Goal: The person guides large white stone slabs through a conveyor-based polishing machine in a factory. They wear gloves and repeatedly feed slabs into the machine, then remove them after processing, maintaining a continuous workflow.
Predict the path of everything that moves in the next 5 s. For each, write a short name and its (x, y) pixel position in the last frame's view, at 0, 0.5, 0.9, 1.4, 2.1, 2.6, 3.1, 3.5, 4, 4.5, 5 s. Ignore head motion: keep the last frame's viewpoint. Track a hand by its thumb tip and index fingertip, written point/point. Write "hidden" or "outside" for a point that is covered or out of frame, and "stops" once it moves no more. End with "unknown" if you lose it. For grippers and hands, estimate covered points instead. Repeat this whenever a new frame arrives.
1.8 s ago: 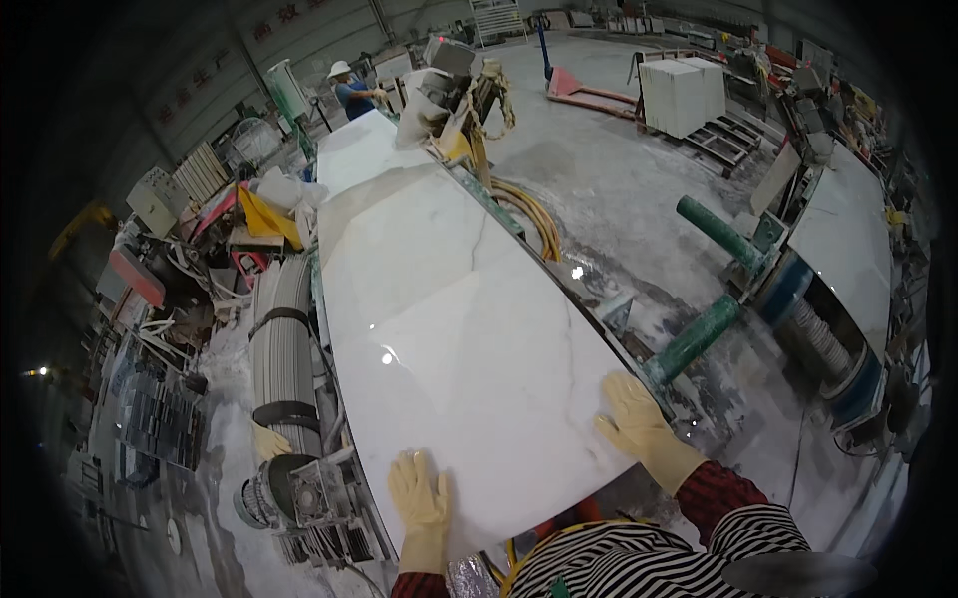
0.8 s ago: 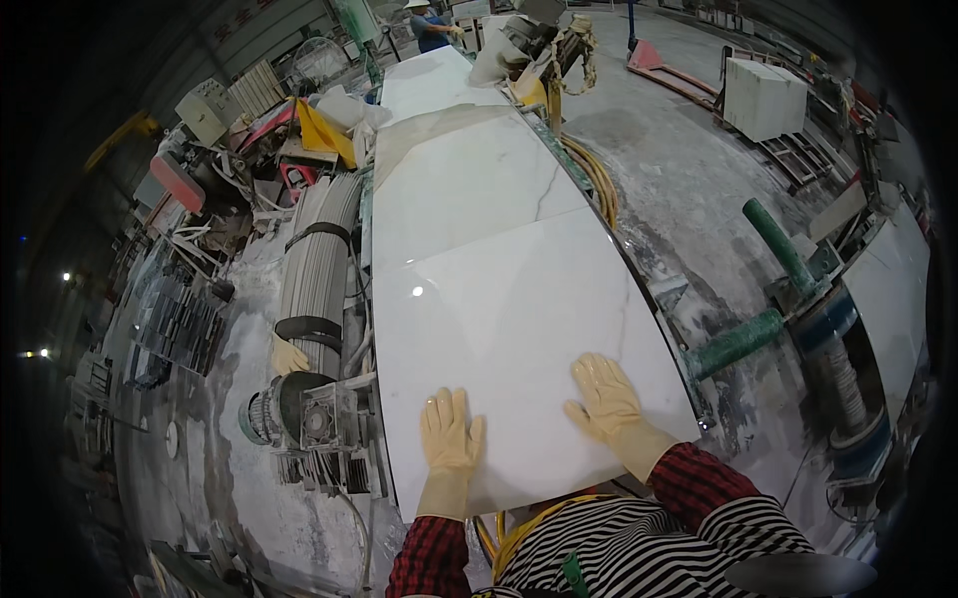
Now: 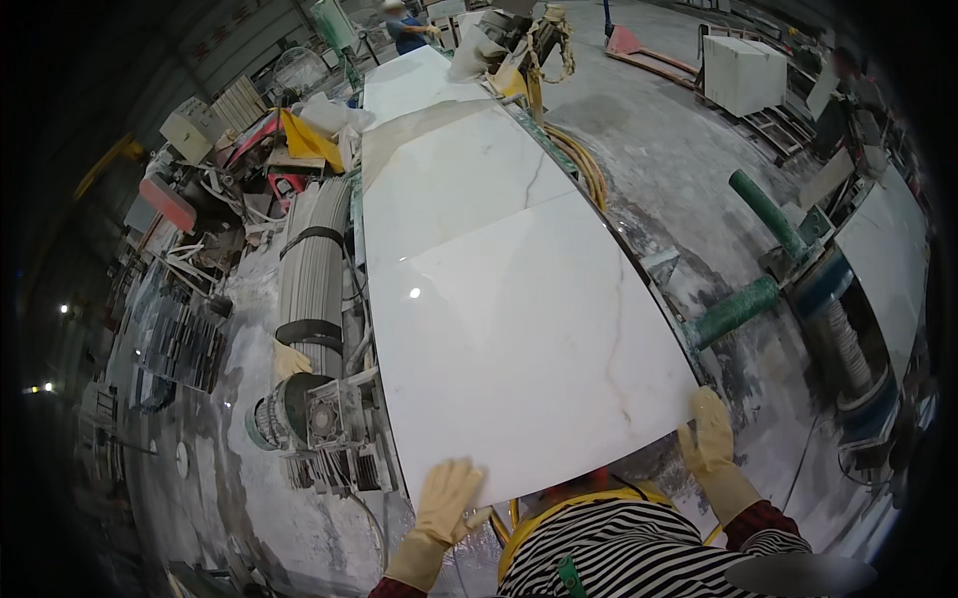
white veined marble slab: (519, 341) (526, 350) (535, 362) (544, 374) (545, 375) (543, 372) (554, 397) (552, 389) (559, 384) (584, 384) (617, 344)
left hand: (488, 504)/(477, 469) (486, 480)/(495, 460) (476, 496)/(490, 473) (449, 504)/(477, 477) (475, 508)/(488, 486) (503, 513)/(518, 494) (526, 549)/(537, 534) (550, 501)/(567, 468) (491, 298)/(487, 277) (467, 279)/(453, 287) (444, 207)/(428, 218)
right hand: (686, 428)/(700, 395) (618, 437)/(612, 426) (630, 434)/(619, 426) (663, 443)/(640, 416) (648, 445)/(633, 428) (631, 450)/(624, 443) (635, 493)/(633, 483) (635, 499)/(632, 488) (646, 515)/(646, 509) (614, 516)/(611, 507) (636, 496)/(626, 486)

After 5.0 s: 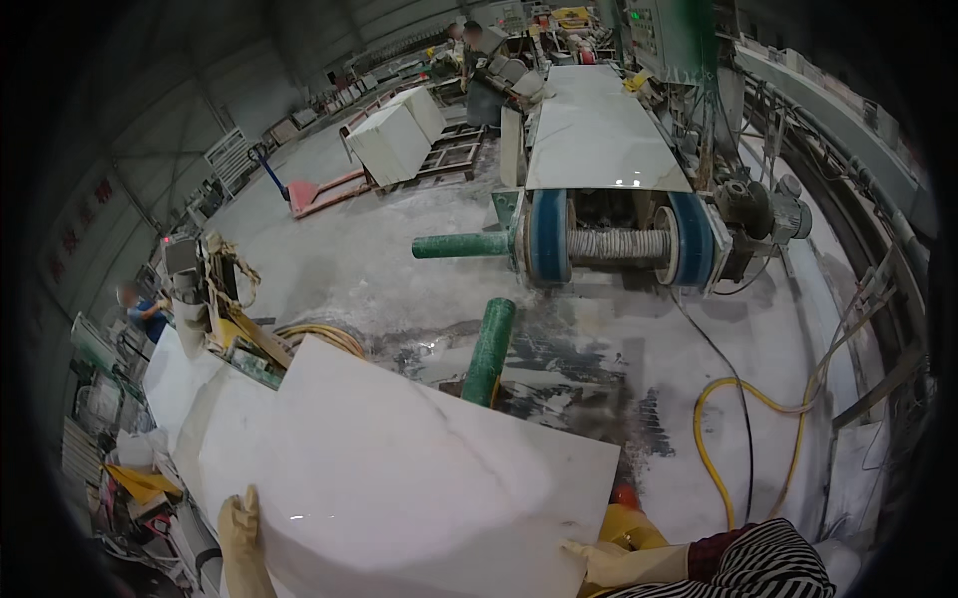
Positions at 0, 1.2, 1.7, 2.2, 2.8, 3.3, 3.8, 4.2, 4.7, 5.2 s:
white veined marble slab: (419, 486) (626, 303) (628, 288) (634, 279) (627, 267) (630, 269) (630, 268) (628, 267) (630, 264) (630, 253)
left hand: (237, 492)/(240, 502) (500, 307)/(500, 334) (517, 285)/(512, 311) (524, 267)/(520, 291) (527, 259)/(522, 282) (529, 257)/(521, 276) (526, 258)/(522, 278) (523, 256)/(519, 276) (525, 254)/(523, 274) (525, 274)/(516, 273)
right hand: (558, 555)/(551, 551) (710, 270)/(712, 273) (725, 311)/(725, 318) (742, 363)/(743, 370) (736, 345)/(741, 356) (734, 348)/(742, 360) (734, 348)/(742, 362) (730, 342)/(736, 358) (731, 339)/(733, 353) (735, 328)/(736, 343)

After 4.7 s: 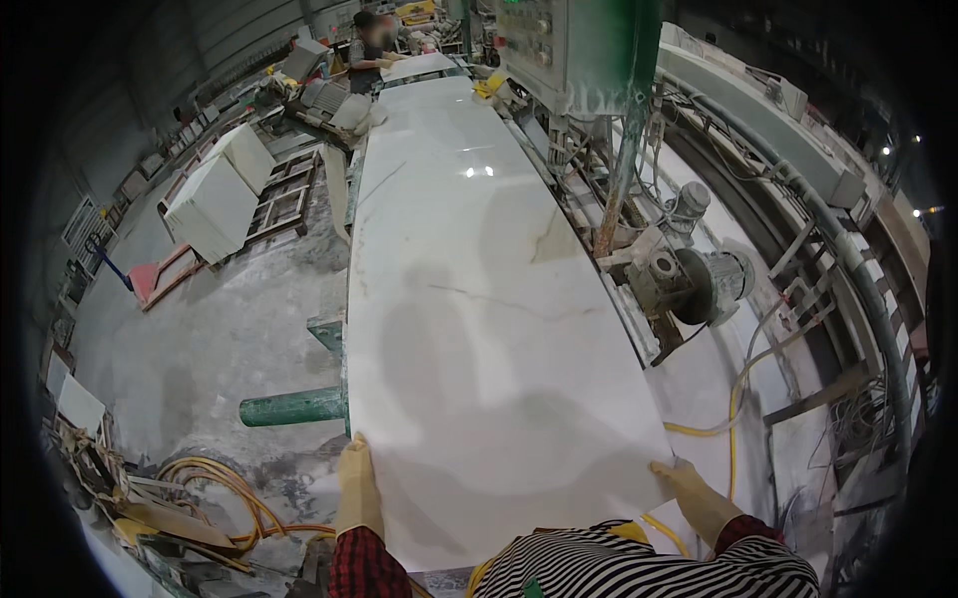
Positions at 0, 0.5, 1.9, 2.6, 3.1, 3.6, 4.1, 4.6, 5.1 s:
white veined marble slab: (500, 407) (498, 396) (491, 400) (471, 402) (480, 393) (483, 383) stops
left hand: (357, 431)/(366, 444) (368, 470)/(356, 459) (426, 517)/(445, 513) outside outside outside outside stops
right hand: (650, 465)/(652, 466) (653, 450)/(654, 452) (525, 513)/(497, 493) (529, 497)/(499, 483) (546, 480)/(513, 460) (553, 468)/(517, 444) (557, 461)/(516, 438) (553, 465)/(515, 444) (549, 458)/(512, 438)

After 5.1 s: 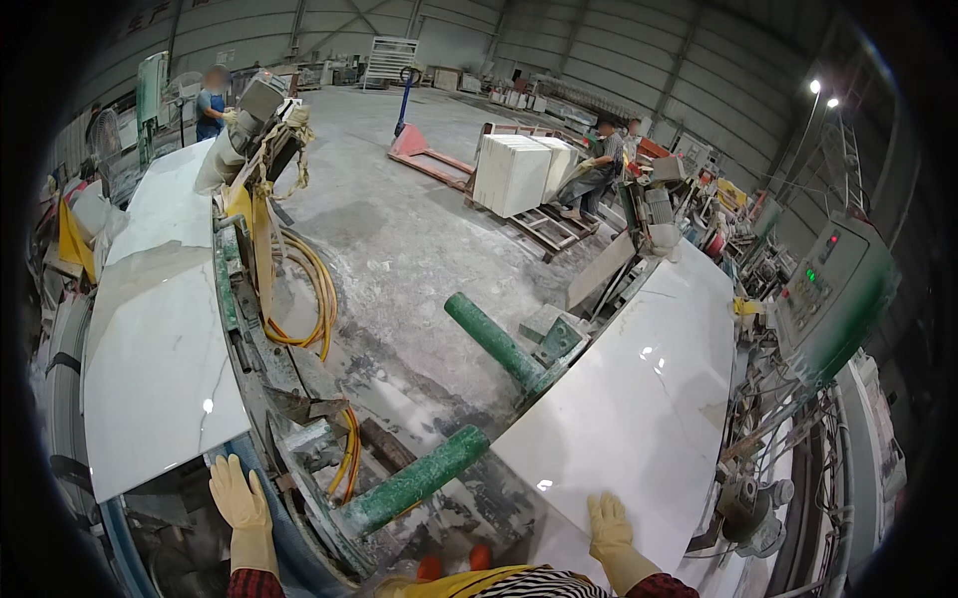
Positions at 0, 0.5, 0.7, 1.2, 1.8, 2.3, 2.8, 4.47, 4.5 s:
left hand: (248, 476)/(229, 458) (249, 479)/(231, 459) (250, 481)/(231, 462) (252, 484)/(233, 466) (255, 488)/(235, 469) (254, 492)/(235, 473) (254, 493)/(234, 474) (262, 508)/(240, 488) (263, 508)/(240, 488)
right hand: (594, 531)/(593, 498) (597, 530)/(595, 495) (597, 530)/(596, 494) (597, 528)/(598, 492) (599, 528)/(600, 489) (600, 528)/(600, 490) (601, 523)/(596, 489) (566, 493)/(569, 470) (565, 488)/(567, 466)

